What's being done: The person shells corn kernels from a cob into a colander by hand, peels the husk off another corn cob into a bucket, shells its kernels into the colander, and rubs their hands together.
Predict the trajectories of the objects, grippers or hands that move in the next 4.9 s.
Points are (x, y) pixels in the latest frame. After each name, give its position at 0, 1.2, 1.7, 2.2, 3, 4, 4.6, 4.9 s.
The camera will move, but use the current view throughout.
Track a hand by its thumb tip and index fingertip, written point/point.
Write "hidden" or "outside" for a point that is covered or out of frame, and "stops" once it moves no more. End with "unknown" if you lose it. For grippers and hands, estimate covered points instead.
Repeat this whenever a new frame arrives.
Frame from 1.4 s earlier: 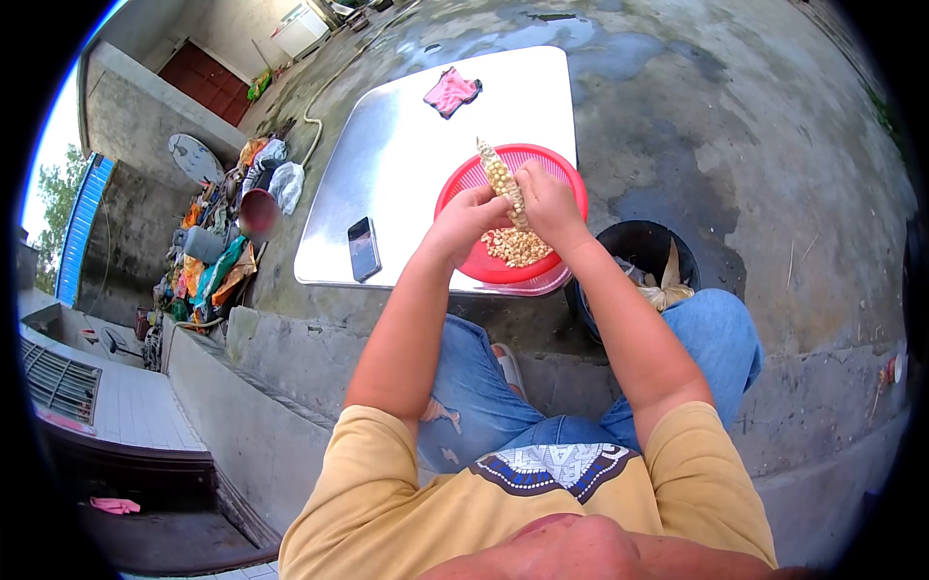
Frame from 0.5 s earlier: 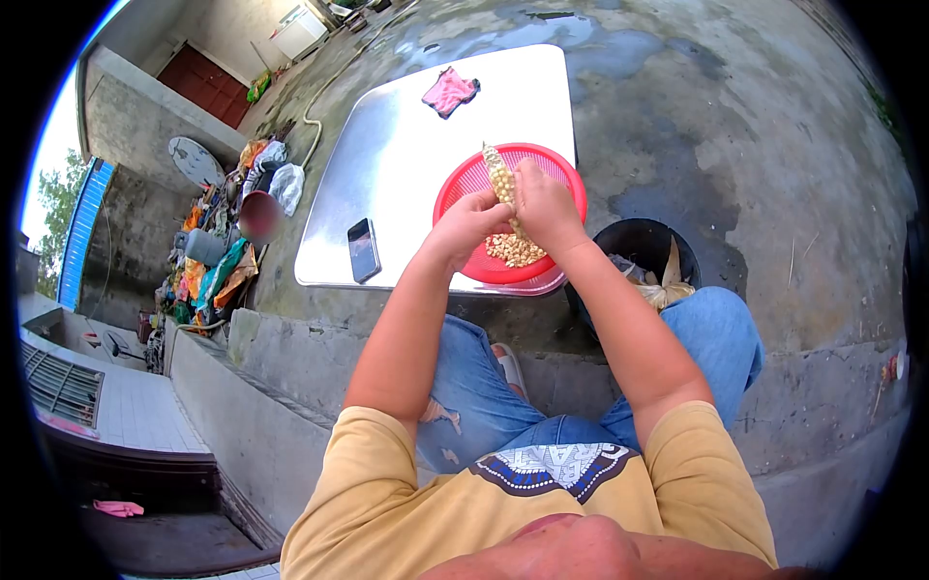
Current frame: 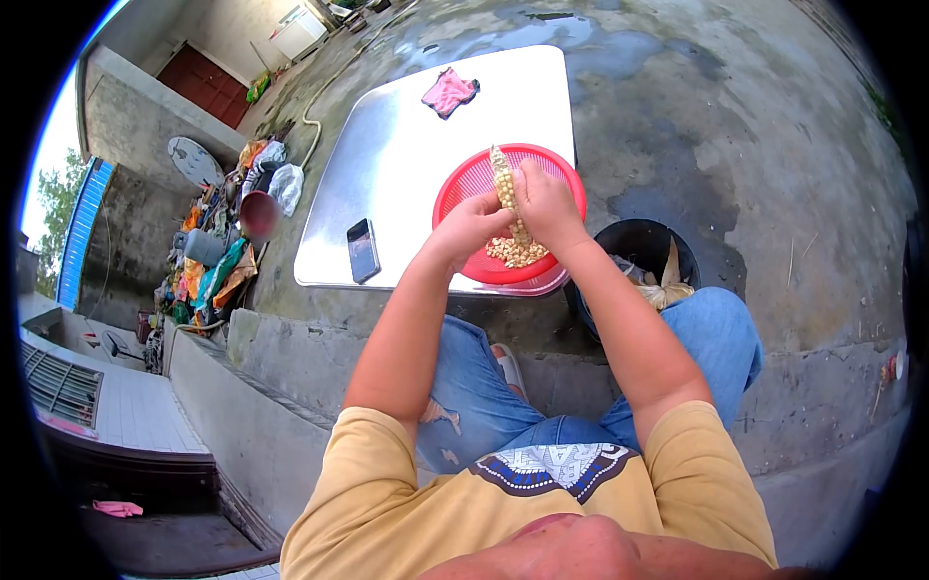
partly shelled corn cob: (507, 191) (508, 191) (507, 186) (490, 175) (477, 172) stops
left hand: (517, 214)/(525, 207) (516, 214)/(519, 211) (514, 202)/(521, 207) (492, 180)/(502, 182) (481, 174)/(486, 177) (476, 171)/(485, 180) (483, 173)/(490, 179) (484, 173)/(491, 176)
right hand: (516, 171)/(523, 180) (514, 171)/(518, 175) (516, 169)/(516, 178) (504, 174)/(508, 186) (503, 176)/(505, 187) (498, 192)/(506, 194) (502, 182)/(509, 192) (506, 180)/(513, 189)

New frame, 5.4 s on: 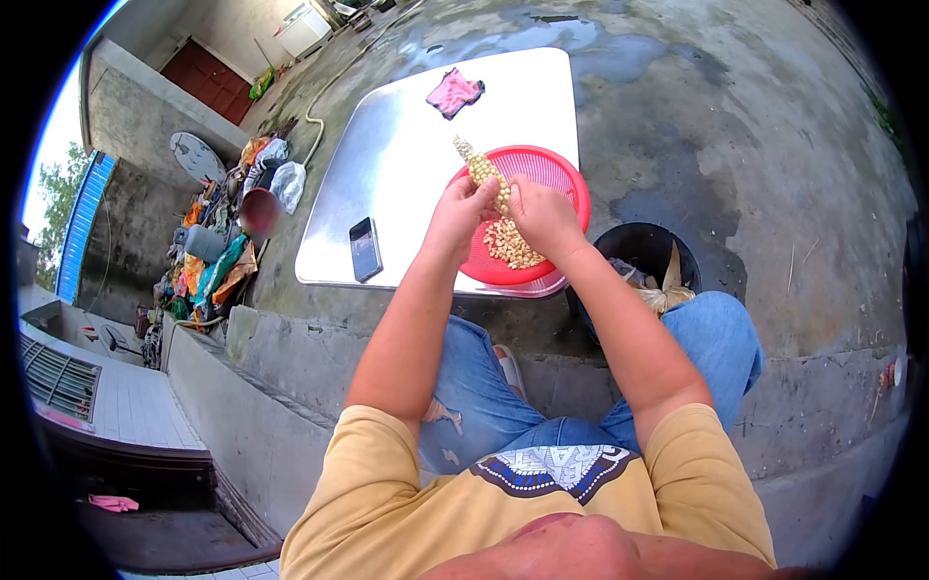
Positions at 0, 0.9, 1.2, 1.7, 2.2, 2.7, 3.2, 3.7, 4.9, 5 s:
partly shelled corn cob: (486, 177) (486, 179) (488, 179) (488, 179) (487, 176) (495, 177) (494, 179) (500, 182) (507, 187) (508, 187)
left hand: (494, 178)/(499, 177) (491, 175)/(496, 177) (494, 177)/(498, 177) (495, 177)/(496, 173) (491, 180)/(497, 176) (497, 183)/(506, 177) (495, 182)/(504, 177) (501, 187)/(510, 178) (509, 192)/(514, 179) (509, 194)/(512, 177)

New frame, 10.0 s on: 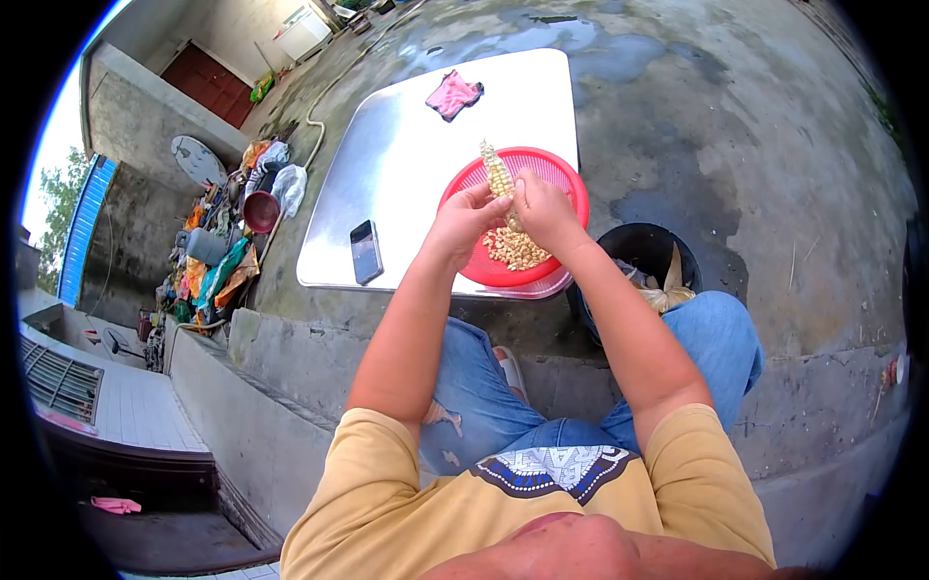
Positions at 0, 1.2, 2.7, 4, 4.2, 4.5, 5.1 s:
left hand: (508, 196)/(514, 187) (497, 186)/(505, 182) (508, 195)/(515, 187) (516, 201)/(521, 195) (514, 201)/(524, 195) (516, 203)/(522, 195) (522, 211)/(528, 202)

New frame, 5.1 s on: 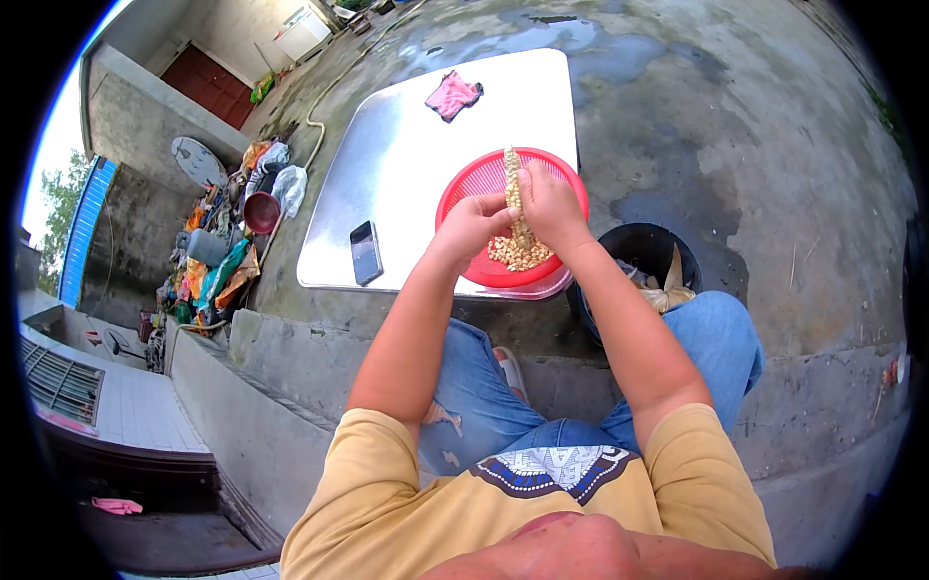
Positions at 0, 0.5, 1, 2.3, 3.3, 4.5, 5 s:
partly shelled corn cob: (515, 196) (517, 196) (511, 193) (501, 186) (483, 173) (507, 169) (511, 172)
left hand: (522, 211)/(527, 203) (520, 212)/(523, 206) (513, 198)/(519, 199) (497, 188)/(511, 191) (475, 176)/(488, 175) (503, 203)/(499, 191) (510, 210)/(504, 197)
right hand: (522, 174)/(529, 182) (521, 174)/(523, 181) (511, 179)/(518, 185) (508, 183)/(513, 190) (495, 198)/(500, 186) (508, 186)/(514, 189) (520, 188)/(519, 193)

